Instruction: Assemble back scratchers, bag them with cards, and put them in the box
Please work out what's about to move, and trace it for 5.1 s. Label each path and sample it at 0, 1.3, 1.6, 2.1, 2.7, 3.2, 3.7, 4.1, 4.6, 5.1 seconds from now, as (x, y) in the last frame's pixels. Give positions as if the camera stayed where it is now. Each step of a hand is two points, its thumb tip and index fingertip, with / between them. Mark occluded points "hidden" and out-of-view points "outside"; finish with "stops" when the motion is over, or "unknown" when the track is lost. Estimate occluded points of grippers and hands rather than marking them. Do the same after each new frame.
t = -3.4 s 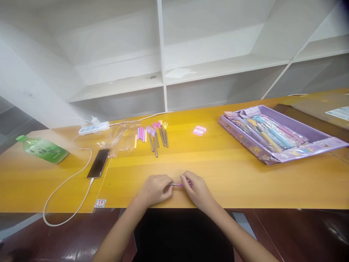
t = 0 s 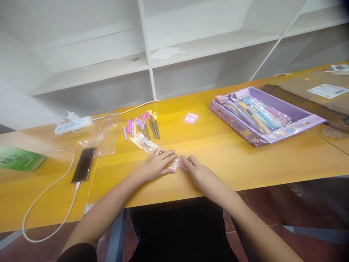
pink telescopic back scratcher: hidden (202, 166) (200, 165) (199, 167) (200, 168) (197, 169) (196, 169) (197, 168) (195, 170) (189, 167)
clear plastic bag: (153, 150) (145, 171) (145, 170) (145, 169) (148, 162) stops
left hand: (175, 173)/(178, 156) (172, 170)/(175, 163) (172, 170)/(176, 163) (173, 172)/(177, 164) (170, 170)/(174, 161) stops

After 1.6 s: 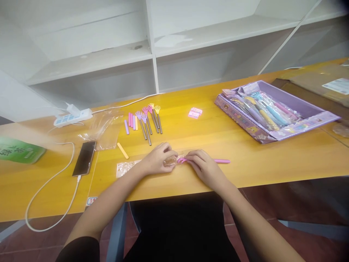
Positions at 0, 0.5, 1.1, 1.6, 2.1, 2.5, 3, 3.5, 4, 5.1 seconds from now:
pink telescopic back scratcher: (203, 161) (202, 162) (203, 163) (200, 165) (199, 164) (200, 164) (198, 165) (192, 162) stops
clear plastic bag: (146, 165) (146, 164) (149, 157) (149, 157) (149, 156) (150, 156) (150, 157) (149, 157) (150, 158) (155, 157)
left hand: (174, 165)/(178, 158) (175, 167)/(179, 159) (172, 166)/(176, 156) (174, 165)/(177, 155) (175, 166)/(178, 155) (175, 167)/(176, 152) (177, 167)/(178, 155) (173, 164)/(176, 154) (174, 165)/(177, 156) (165, 163)/(170, 152)
right hand: (189, 161)/(183, 160) (188, 161)/(186, 164) (191, 162)/(187, 163) (189, 163)/(185, 163) (188, 162)/(185, 163) (188, 161)/(186, 162) (186, 164)/(183, 164) (202, 164)/(199, 163) (201, 165)/(198, 163) (200, 162)/(196, 161)

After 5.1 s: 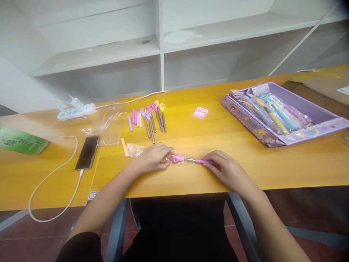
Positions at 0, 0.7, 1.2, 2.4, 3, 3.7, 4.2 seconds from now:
pink telescopic back scratcher: (194, 161) (192, 160) (187, 162) (171, 160) (164, 160) stops
left hand: (169, 162)/(174, 151) (171, 161)/(175, 150) (172, 162)/(178, 154) (174, 162)/(179, 157) (178, 166)/(177, 165) (179, 168)/(178, 168) (181, 170)/(181, 169)
right hand: (205, 162)/(201, 162) (203, 163)/(201, 162) (199, 165)/(196, 164) (195, 167)/(195, 170) (188, 169)/(191, 174) (191, 169)/(190, 171) (188, 169)/(186, 167)

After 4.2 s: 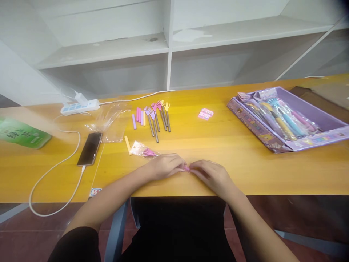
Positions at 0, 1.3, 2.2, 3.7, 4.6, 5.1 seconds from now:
pink telescopic back scratcher: (167, 161) (170, 166) (177, 165) (180, 167) stops
clear plastic bag: (164, 159) (169, 167) (178, 171) (181, 177) stops
left hand: (185, 170)/(185, 170) (189, 164)/(182, 163) (177, 141)/(177, 145) (175, 138)/(175, 137) (172, 141)/(177, 144) (170, 144)/(178, 147)
right hand: (193, 170)/(190, 168) (200, 151)/(200, 145) (179, 140)/(177, 140) (182, 138)/(178, 138) (185, 139)/(181, 143) (183, 142)/(183, 144)

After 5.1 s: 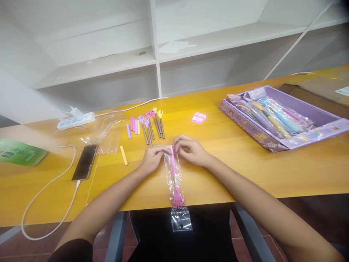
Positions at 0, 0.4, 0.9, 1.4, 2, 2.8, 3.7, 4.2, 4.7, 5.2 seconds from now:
pink telescopic back scratcher: (175, 178) (176, 178) (175, 177) (177, 175) (181, 142) (193, 154) (193, 177) (182, 182) (178, 190) (176, 192)
clear plastic bag: (177, 188) (177, 188) (178, 187) (179, 185) (179, 145) (189, 154) (189, 174) (181, 180) (178, 187) (176, 189)
left hand: (163, 152)/(171, 155) (166, 150)/(170, 155) (172, 152)/(166, 148) (171, 150)/(166, 143) (175, 162)/(177, 155) (170, 157)/(169, 148) (170, 152)/(165, 148) (171, 155)/(169, 144) (173, 161)/(173, 146) (173, 159)/(174, 147)
right hand: (175, 149)/(176, 152) (171, 153)/(169, 145) (173, 153)/(168, 144) (174, 150)/(170, 142) (195, 125)/(197, 120) (199, 139)/(199, 145) (186, 178)/(187, 173) (175, 151)/(174, 145) (177, 156)/(174, 151) (178, 157)/(175, 154)

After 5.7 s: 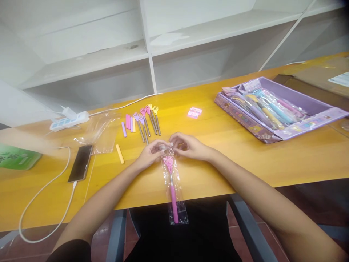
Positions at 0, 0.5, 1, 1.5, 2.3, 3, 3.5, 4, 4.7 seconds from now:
small pink card: (193, 115) (193, 115) (193, 115) (193, 115) (193, 115) (195, 115) (174, 133) (169, 140) (168, 144)
left hand: (167, 152)/(168, 145) (168, 154)/(168, 146) (168, 158)/(171, 148) (170, 159)/(172, 142) (168, 156)/(174, 144) (169, 157)/(174, 144) (158, 143)/(169, 140) (155, 140)/(168, 141) (154, 138)/(169, 142)
right hand: (173, 151)/(170, 145) (174, 151)/(171, 149) (175, 151)/(174, 151) (177, 145)/(178, 144) (193, 120)/(191, 113) (196, 117)/(198, 113) (177, 135)/(182, 131) (172, 141)/(176, 138) (172, 143)/(171, 141)

